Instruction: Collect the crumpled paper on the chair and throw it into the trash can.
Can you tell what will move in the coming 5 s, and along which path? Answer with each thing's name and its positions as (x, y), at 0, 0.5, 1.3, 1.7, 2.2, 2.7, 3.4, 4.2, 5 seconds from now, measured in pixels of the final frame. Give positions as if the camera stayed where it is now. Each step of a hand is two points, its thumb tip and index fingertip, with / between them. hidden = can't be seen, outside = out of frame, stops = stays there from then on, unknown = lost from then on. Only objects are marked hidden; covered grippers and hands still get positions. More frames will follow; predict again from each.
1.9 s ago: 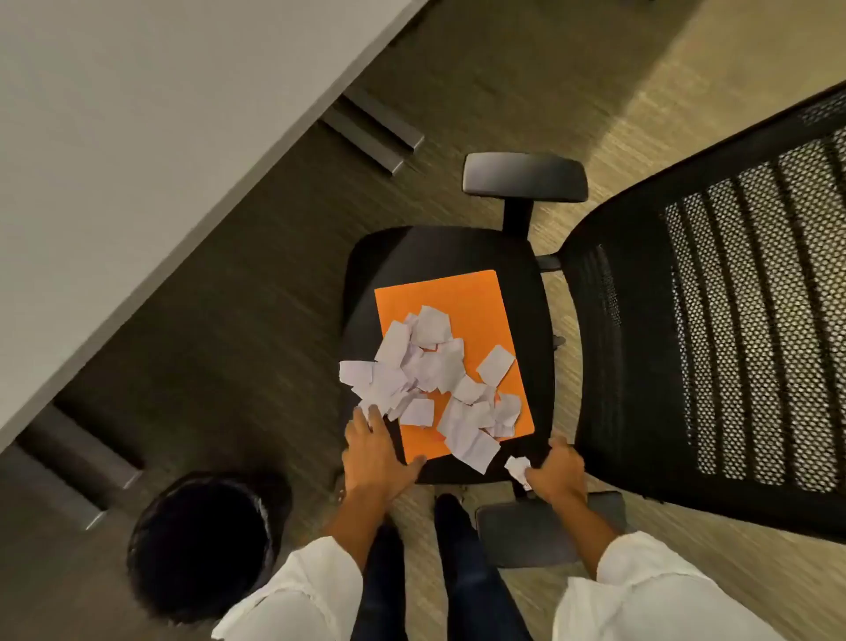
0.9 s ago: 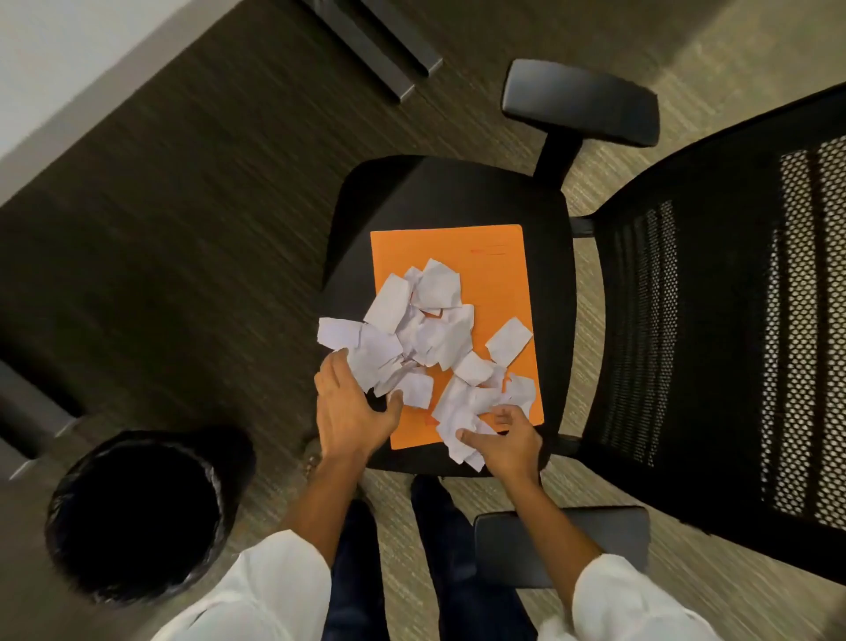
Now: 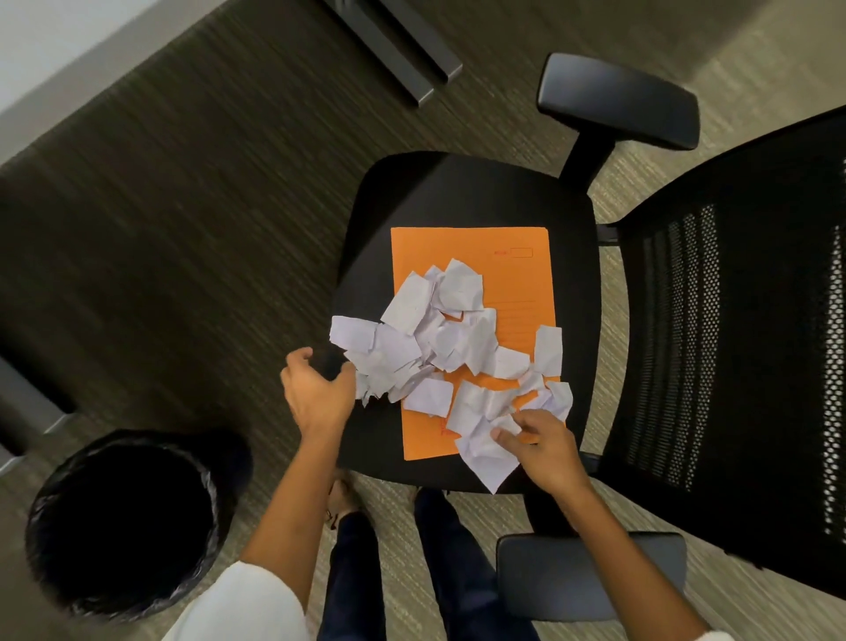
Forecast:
large bunch of crumpled white paper: (423, 337) (424, 342) (426, 349) (439, 354) (438, 349) (431, 354) (181, 503) (181, 484) (181, 484)
bunch of white paper scraps: (539, 386) (539, 386) (539, 386) (539, 386) (539, 386) (539, 386) (539, 386) (539, 386) (496, 384)
left hand: (350, 363)/(306, 349) (410, 380)/(370, 341) (365, 335)/(322, 322) (387, 333)/(361, 318) (419, 362)/(405, 328) (387, 361)/(387, 347) (71, 563)/(66, 576) (156, 525)/(125, 528) (390, 399)/(388, 368)
right hand: (493, 433)/(510, 440) (468, 440)/(478, 442) (439, 351)/(470, 305) (441, 357)/(465, 316) (430, 359)/(444, 323) (418, 357)/(416, 338) (89, 551)/(82, 539) (206, 465)/(230, 424) (428, 407)/(461, 367)

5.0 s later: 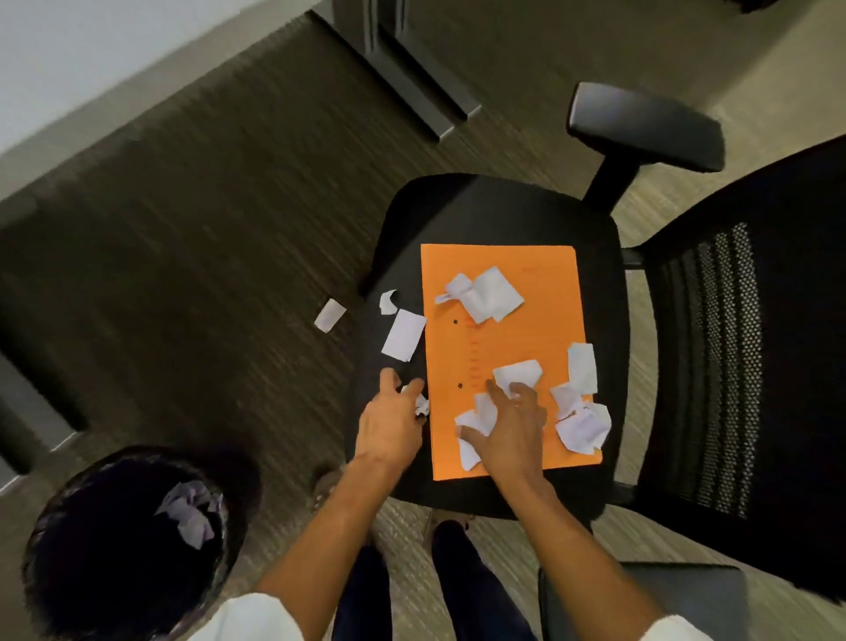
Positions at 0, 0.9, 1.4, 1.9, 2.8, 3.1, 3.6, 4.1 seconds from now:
bunch of white paper scraps: (529, 403) (570, 413) (560, 407) (558, 403) (544, 393) (561, 407) (474, 375) (368, 392)
left hand: (419, 415)/(418, 383) (435, 349)/(434, 350) (415, 343)/(414, 340) (400, 343)/(396, 341) (554, 383)/(552, 373) (558, 380)/(549, 375) (477, 358)/(469, 330) (333, 381)/(344, 376)
right hand: (458, 425)/(491, 384) (582, 405)/(590, 406) (557, 407)/(609, 402) (567, 405)/(583, 416) (566, 378)/(572, 373) (576, 375)/(597, 363) (489, 334)/(493, 333) (354, 347)/(342, 352)

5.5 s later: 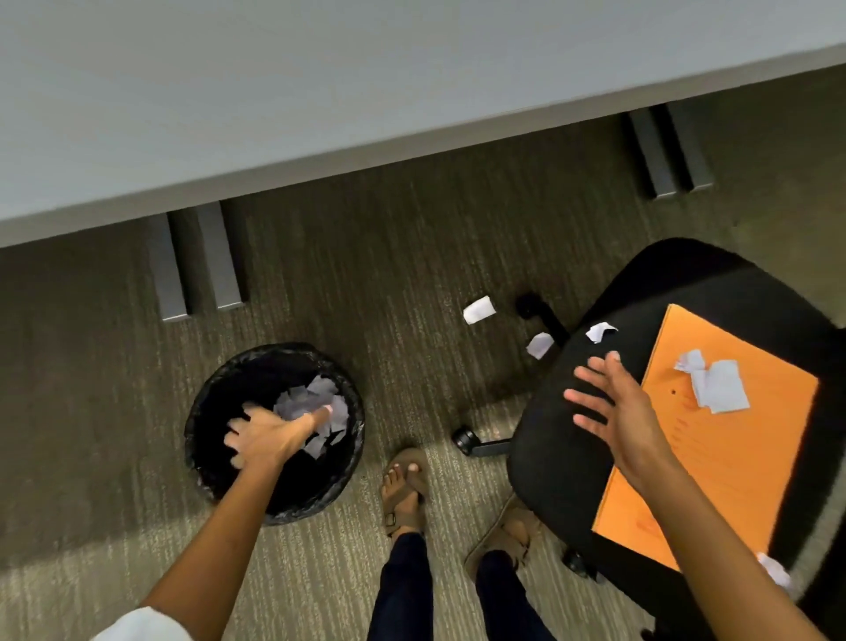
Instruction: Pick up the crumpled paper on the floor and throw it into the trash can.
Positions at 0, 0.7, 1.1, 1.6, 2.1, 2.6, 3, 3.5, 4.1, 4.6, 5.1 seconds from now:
small bunch of crumpled white paper: (715, 382) (715, 382) (715, 382) (715, 382) (710, 406) (726, 431) (680, 399) (427, 385) (284, 424) (319, 403) (319, 403)
left hand: (328, 407)/(251, 414) (624, 398)/(609, 379) (681, 413)/(670, 394) (640, 348)/(600, 293) (609, 342)/(617, 329) (701, 379)/(703, 375) (660, 377)/(648, 359) (406, 396)/(390, 384) (219, 455)/(225, 448) (301, 399)/(308, 401) (378, 383)/(364, 393)
right hand: (609, 355)/(584, 358) (768, 546)/(802, 542) (748, 569)/(772, 563) (752, 423)/(786, 405) (722, 401)/(742, 394) (754, 429)/(766, 424) (722, 401)/(727, 397) (452, 392)/(453, 383) (265, 427)/(301, 410) (413, 404)/(451, 396) (473, 406)/(521, 381)

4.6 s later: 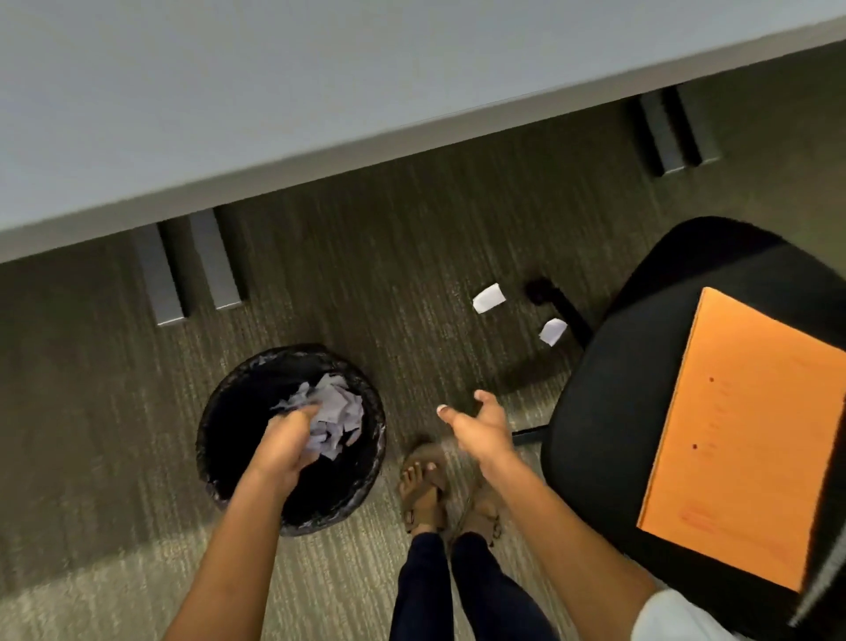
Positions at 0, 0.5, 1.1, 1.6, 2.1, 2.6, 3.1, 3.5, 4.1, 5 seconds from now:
rectangular white paper scrap: (489, 297) (489, 297) (489, 297) (489, 297) (489, 297) (489, 297) (489, 297) (506, 318) (629, 344) (292, 443)
small white paper scrap: (553, 332) (553, 332) (553, 332) (553, 332) (553, 332) (553, 332) (553, 332) (545, 336) (624, 346) (295, 444)
left hand: (317, 407)/(324, 408) (397, 386)/(381, 396) (481, 362)/(450, 366) (482, 375)/(472, 386) (472, 352)/(465, 360) (475, 350)/(462, 338) (490, 325)/(486, 311) (502, 324)/(502, 321) (603, 355)/(611, 339) (285, 454)/(258, 446)
right hand: (436, 405)/(472, 393) (497, 403)/(543, 374) (521, 434)/(558, 409) (530, 426)/(571, 415) (565, 429)/(595, 425) (540, 359)/(553, 361) (526, 340)/(543, 329) (537, 342)/(535, 339) (602, 360)/(630, 344) (474, 497)/(504, 450)

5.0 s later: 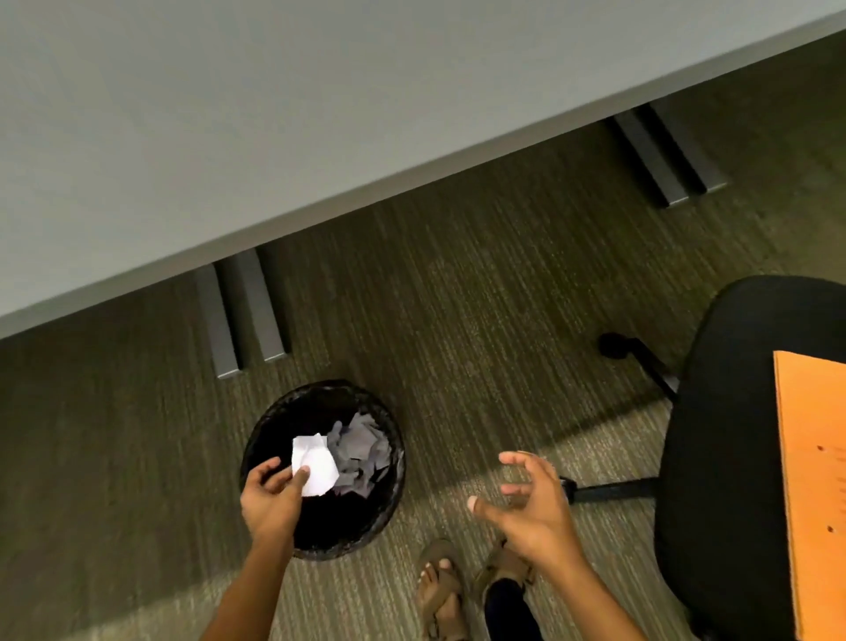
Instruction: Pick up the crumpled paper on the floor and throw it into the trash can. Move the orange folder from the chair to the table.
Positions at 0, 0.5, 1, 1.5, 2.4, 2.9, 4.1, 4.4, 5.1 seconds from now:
orange folder: (820, 489) (820, 489) (843, 509) (838, 505) (821, 425) outside outside outside outside
left hand: (308, 474)/(285, 468) (409, 503)/(405, 486) (793, 543)/(753, 490) outside/(805, 490) (763, 427)/(773, 391) outside outside outside outside
right hand: (468, 502)/(496, 458) (648, 520)/(672, 504) outside outside outside outside outside outside outside

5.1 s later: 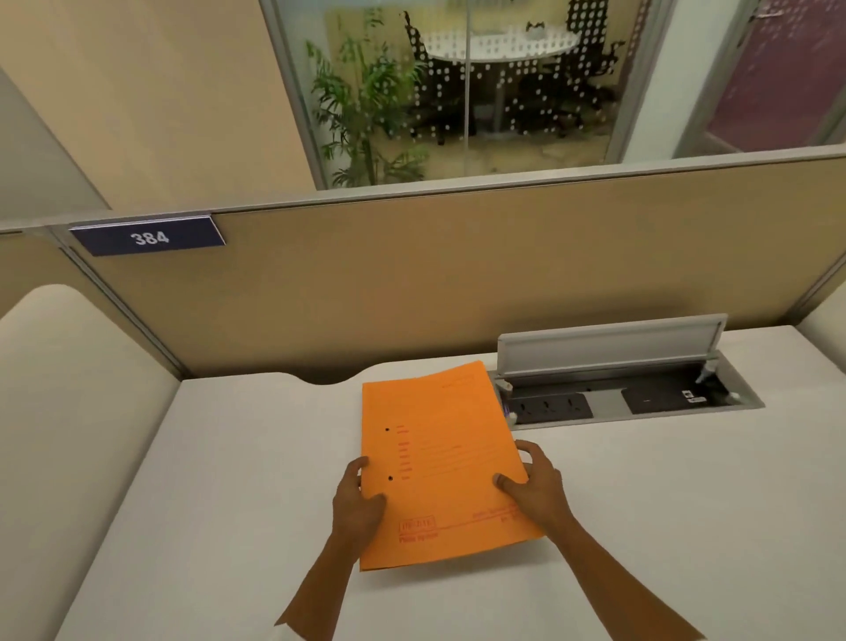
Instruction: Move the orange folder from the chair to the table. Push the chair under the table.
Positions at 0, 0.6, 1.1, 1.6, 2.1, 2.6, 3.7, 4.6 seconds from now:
orange folder: (443, 463) (428, 446) (427, 435) (424, 436) (424, 436) (424, 436) hidden hidden
left hand: (378, 497)/(370, 461) (426, 515)/(389, 473) (425, 502)/(390, 462) (420, 479)/(390, 445) (420, 593)/(385, 520) outside unknown
right hand: (494, 477)/(511, 448) (464, 511)/(481, 474) (461, 499)/(480, 456) (471, 503)/(490, 457) (517, 632)/(548, 567) outside unknown

